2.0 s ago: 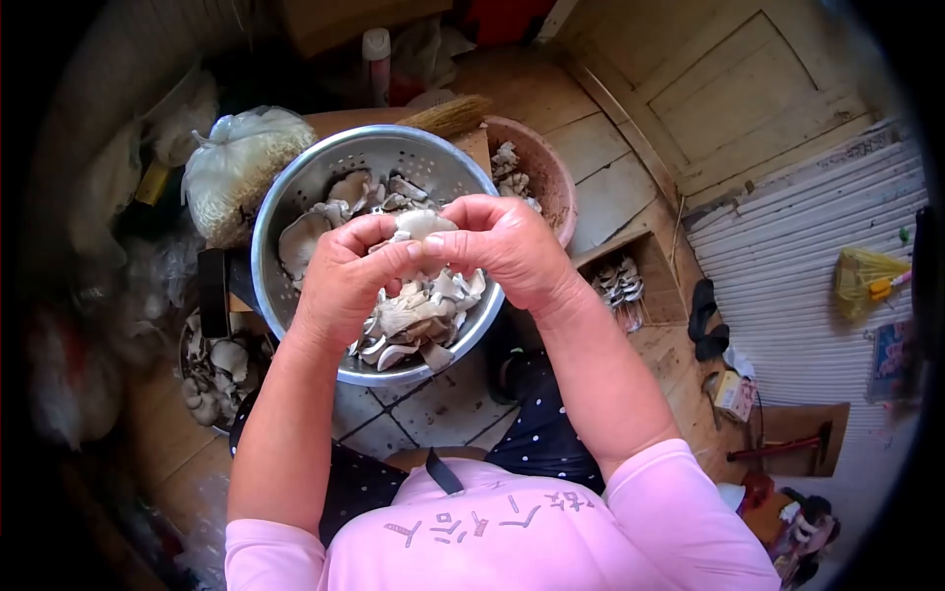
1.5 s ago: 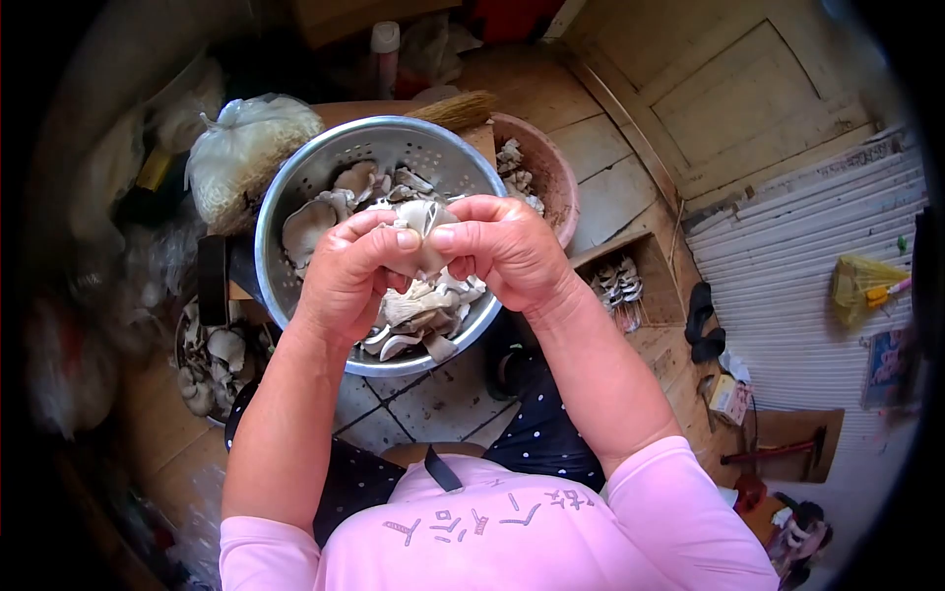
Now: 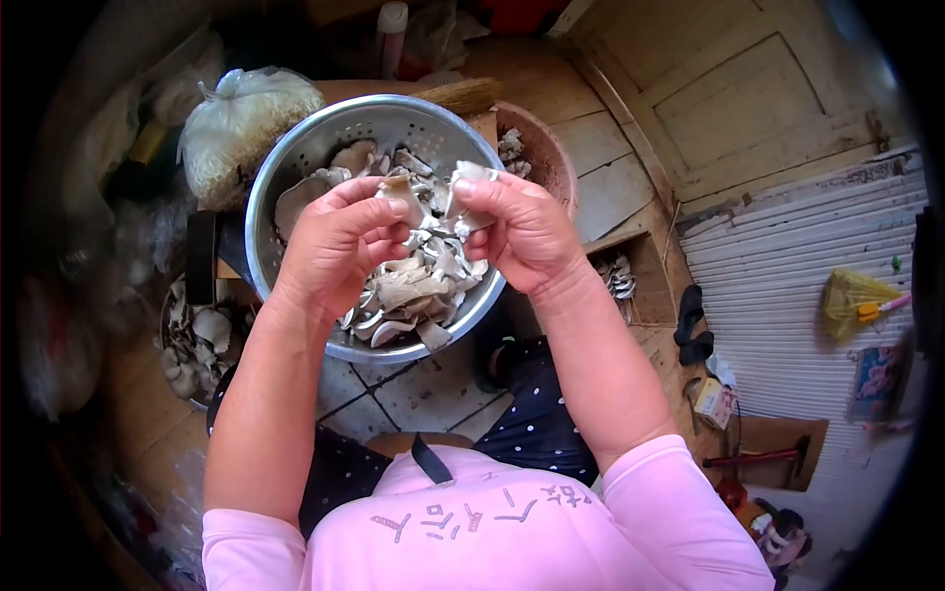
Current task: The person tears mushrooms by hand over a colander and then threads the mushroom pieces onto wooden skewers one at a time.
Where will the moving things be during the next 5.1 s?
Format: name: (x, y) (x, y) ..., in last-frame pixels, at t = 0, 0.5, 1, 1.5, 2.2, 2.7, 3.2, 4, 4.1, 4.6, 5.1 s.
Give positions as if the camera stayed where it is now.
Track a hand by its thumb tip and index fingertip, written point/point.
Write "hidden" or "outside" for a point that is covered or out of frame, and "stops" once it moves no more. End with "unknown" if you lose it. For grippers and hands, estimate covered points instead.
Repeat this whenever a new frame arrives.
pale oyster mushroom: (467, 197) (430, 198) (437, 179) (433, 187) (452, 163) (457, 161) (458, 156) hidden hidden hidden hidden
left hand: (399, 198)/(398, 186) (415, 201)/(405, 189) (435, 214)/(430, 216) (407, 193)/(408, 197) (397, 181)/(394, 168) (420, 196)/(421, 193) (466, 228)/(450, 227) (376, 189)/(390, 190) (363, 177)/(377, 179) (422, 195)/(434, 207) (242, 140)/(264, 147)
right hand: (469, 180)/(459, 181) (443, 197)/(432, 194) (455, 181)/(446, 172) (445, 191)/(436, 191) (461, 169)/(454, 162) (465, 163)/(456, 155) (455, 164)/(454, 152) (449, 193)/(459, 181) (433, 186)/(432, 192) (458, 173)/(420, 191) (540, 131)/(550, 131)

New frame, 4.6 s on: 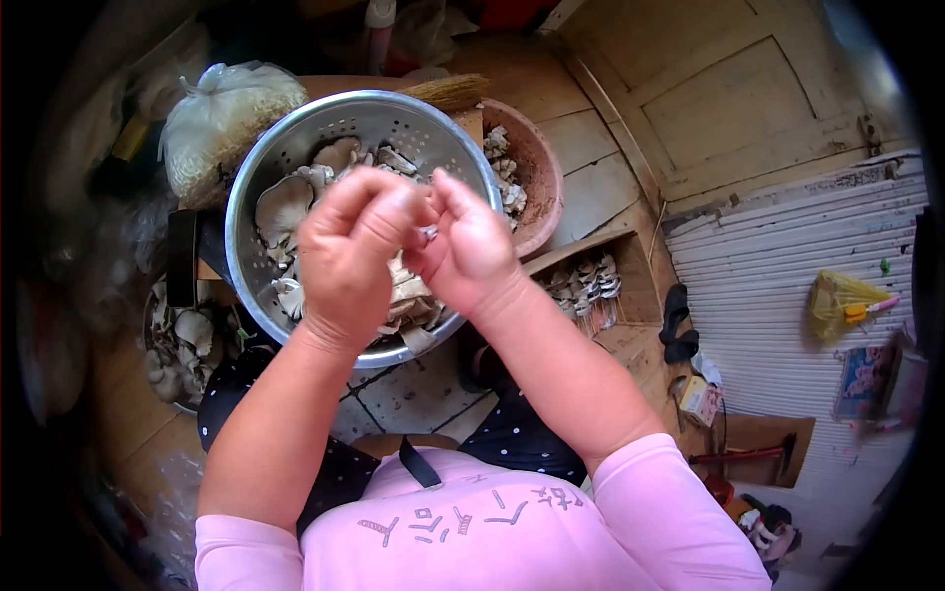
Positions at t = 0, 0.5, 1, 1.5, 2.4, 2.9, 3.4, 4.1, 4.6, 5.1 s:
grey-brown oyster mushroom: (337, 154) (337, 154) (337, 154) (359, 164) (414, 189) (408, 195) (383, 203) (380, 223) (391, 224) (393, 225)
left hand: (405, 197)/(418, 209) (219, 138)/(242, 145) (176, 146)/(196, 148) (166, 141)/(181, 147) (409, 215)/(403, 200) (390, 206)/(400, 195) (360, 190)/(365, 173) (365, 192)/(372, 182) (398, 210)/(389, 189) (397, 226)/(386, 200)
right hand: (443, 172)/(403, 191) (528, 130)/(538, 129) (370, 173)/(377, 161) (344, 158)/(360, 156) (430, 184)/(434, 178) (418, 200)/(418, 191) (442, 173)/(436, 166) (452, 169)/(445, 162) (446, 174)/(434, 159) (431, 188)/(421, 170)

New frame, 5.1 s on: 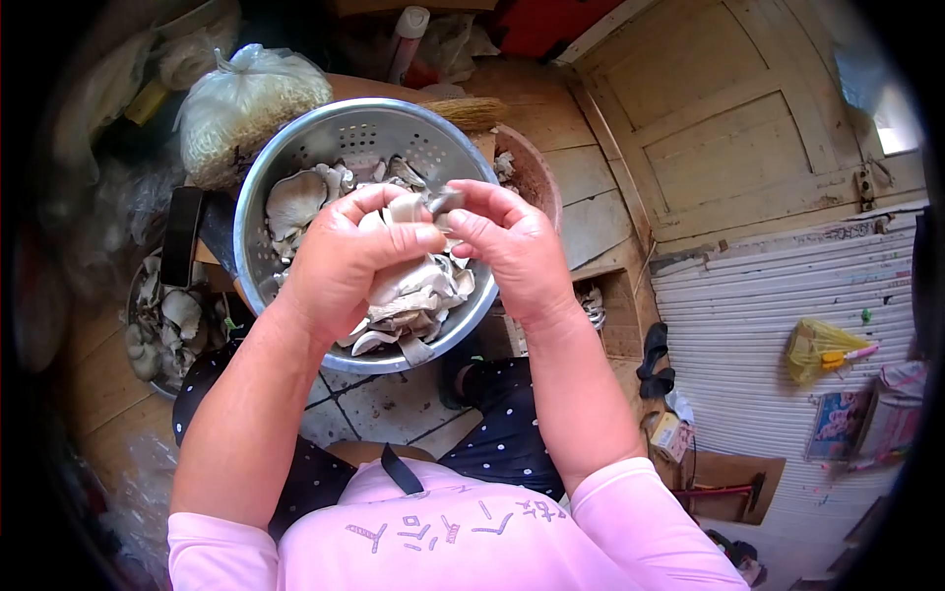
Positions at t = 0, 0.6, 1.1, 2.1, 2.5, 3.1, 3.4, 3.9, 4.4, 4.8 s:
grey-brown oyster mushroom: (409, 236) (401, 242) (410, 236) (439, 234) (441, 222) (448, 226) (449, 224) (493, 217) hidden hidden
left hand: (436, 240)/(424, 213) (426, 212)/(424, 202) (409, 237)/(424, 201) (438, 243)/(438, 231) (433, 233)/(437, 218) (434, 248)/(425, 225) (427, 236)/(420, 214) (425, 240)/(423, 219) (321, 152)/(324, 138) (251, 136)/(253, 121)
right hand: (463, 208)/(452, 188) (435, 236)/(432, 228) (568, 175)/(575, 172) (453, 227)/(445, 218) (468, 213)/(455, 209) (437, 233)/(430, 218) (444, 219)/(433, 214) (466, 211)/(471, 209) (437, 224)/(446, 214) (362, 215)/(369, 200)

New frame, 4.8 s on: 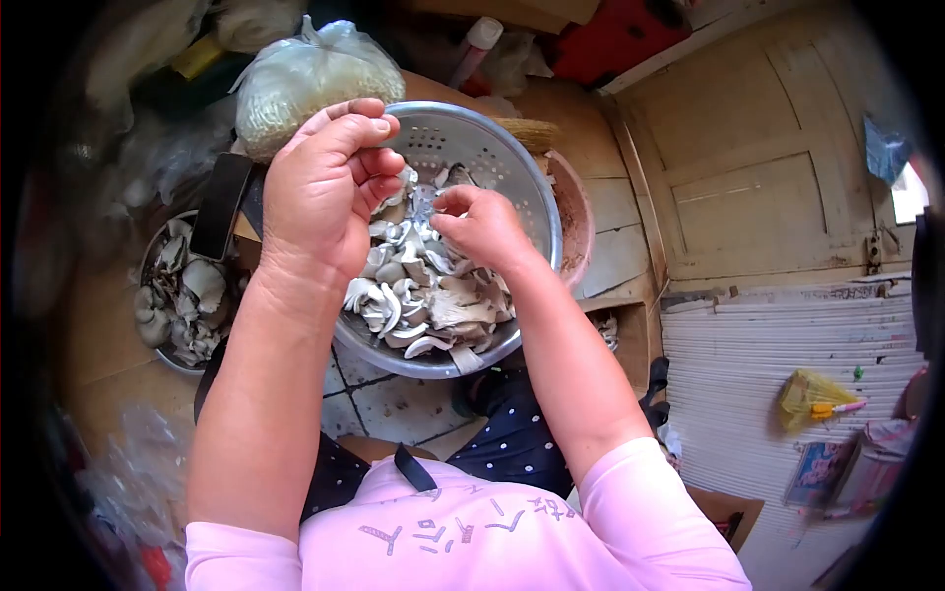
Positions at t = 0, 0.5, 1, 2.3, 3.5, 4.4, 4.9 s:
small white oyster mushroom: hidden hidden (462, 168) (502, 234) hidden hidden hidden
grey frilled oyster mushroom: hidden hidden hidden hidden hidden (456, 196) (516, 248)
left hand: (374, 123)/(374, 107) (361, 126)/(363, 109) (441, 180)/(436, 182) (509, 239)/(496, 227) (361, 121)/(359, 105) (465, 183)/(457, 169) (535, 259)/(526, 232)
right hand: (435, 221)/(440, 207) (405, 189)/(404, 163) (473, 200)/(483, 160) (576, 221)/(571, 216) (400, 214)/(401, 190) (507, 242)/(497, 203) (544, 237)/(537, 231)

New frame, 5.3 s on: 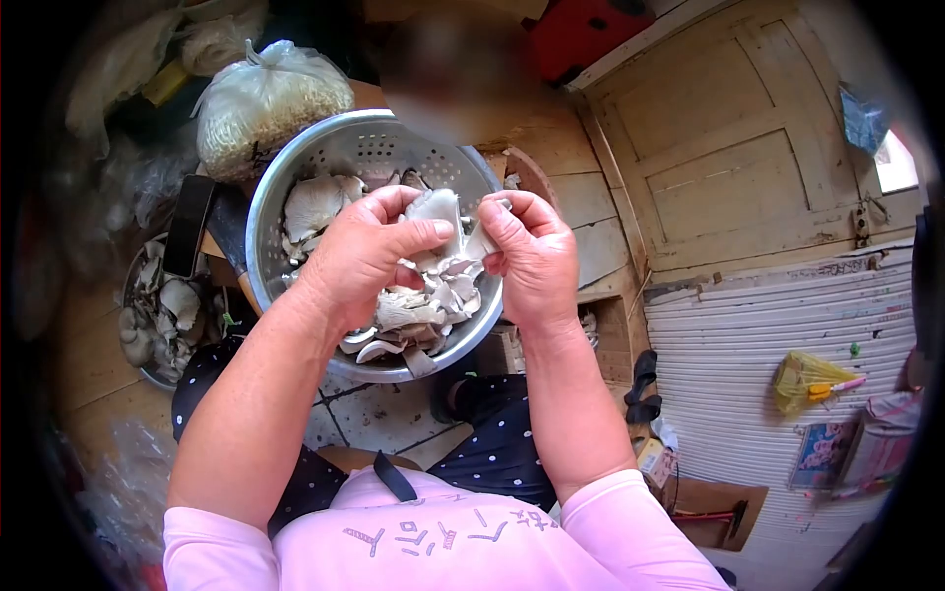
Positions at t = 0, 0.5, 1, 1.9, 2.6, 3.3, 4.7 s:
grey frilled oyster mushroom: (437, 222) (440, 236) (453, 249) (453, 240) (470, 228) (491, 213) hidden
left hand: (448, 223)/(438, 205) (444, 245)/(431, 221) (450, 265)/(444, 237) (447, 258)/(434, 214) (443, 250)/(435, 242) (424, 236)/(422, 221) (324, 140)/(325, 131)
right hand: (487, 206)/(486, 206) (472, 215)/(463, 215) (457, 237)/(450, 237) (451, 235)/(442, 229) (459, 235)/(453, 220) (480, 219)/(477, 203) (398, 239)/(406, 222)

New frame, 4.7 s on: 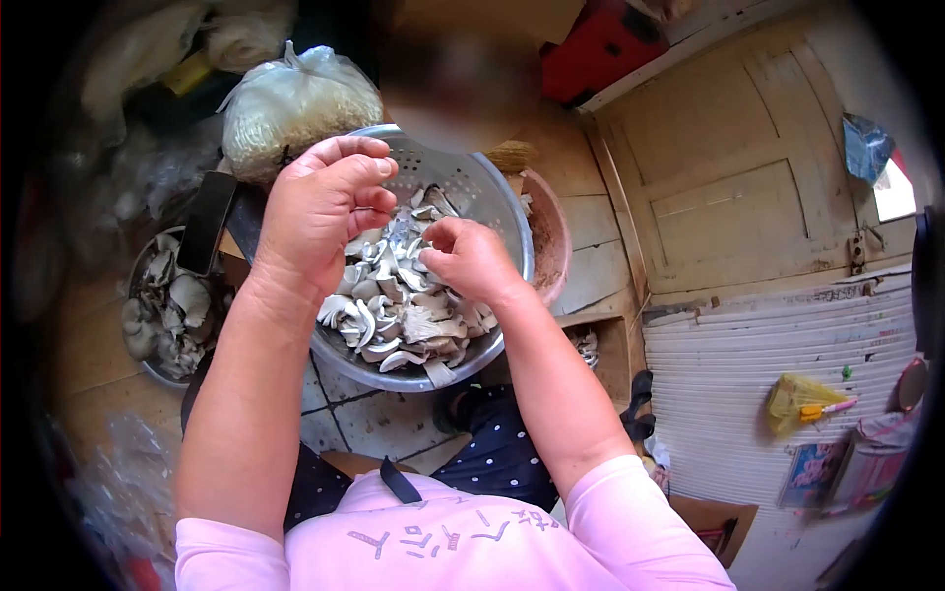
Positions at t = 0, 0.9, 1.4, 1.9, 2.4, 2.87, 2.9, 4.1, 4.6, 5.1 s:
round-capped oyster mushroom: hidden hidden (459, 233) (457, 213) (494, 258) (489, 277) (489, 277) (506, 263) (505, 261) (518, 254)
left hand: (383, 158)/(381, 148) (401, 173)/(400, 164) (440, 236)/(430, 222) (431, 200)/(434, 201) (471, 256)/(466, 249) (477, 271)/(471, 255) (478, 272)/(473, 254) (490, 269)/(484, 257) (498, 271)/(486, 255) (492, 263)/(476, 239)
right hand: (427, 255)/(434, 238) (391, 201)/(394, 206) (476, 244)/(466, 237) (518, 229)/(498, 221) (487, 263)/(481, 245) (487, 268)/(479, 262) (488, 268)/(479, 265) (510, 258)/(503, 259) (510, 253)/(499, 251) (506, 253)/(495, 247)

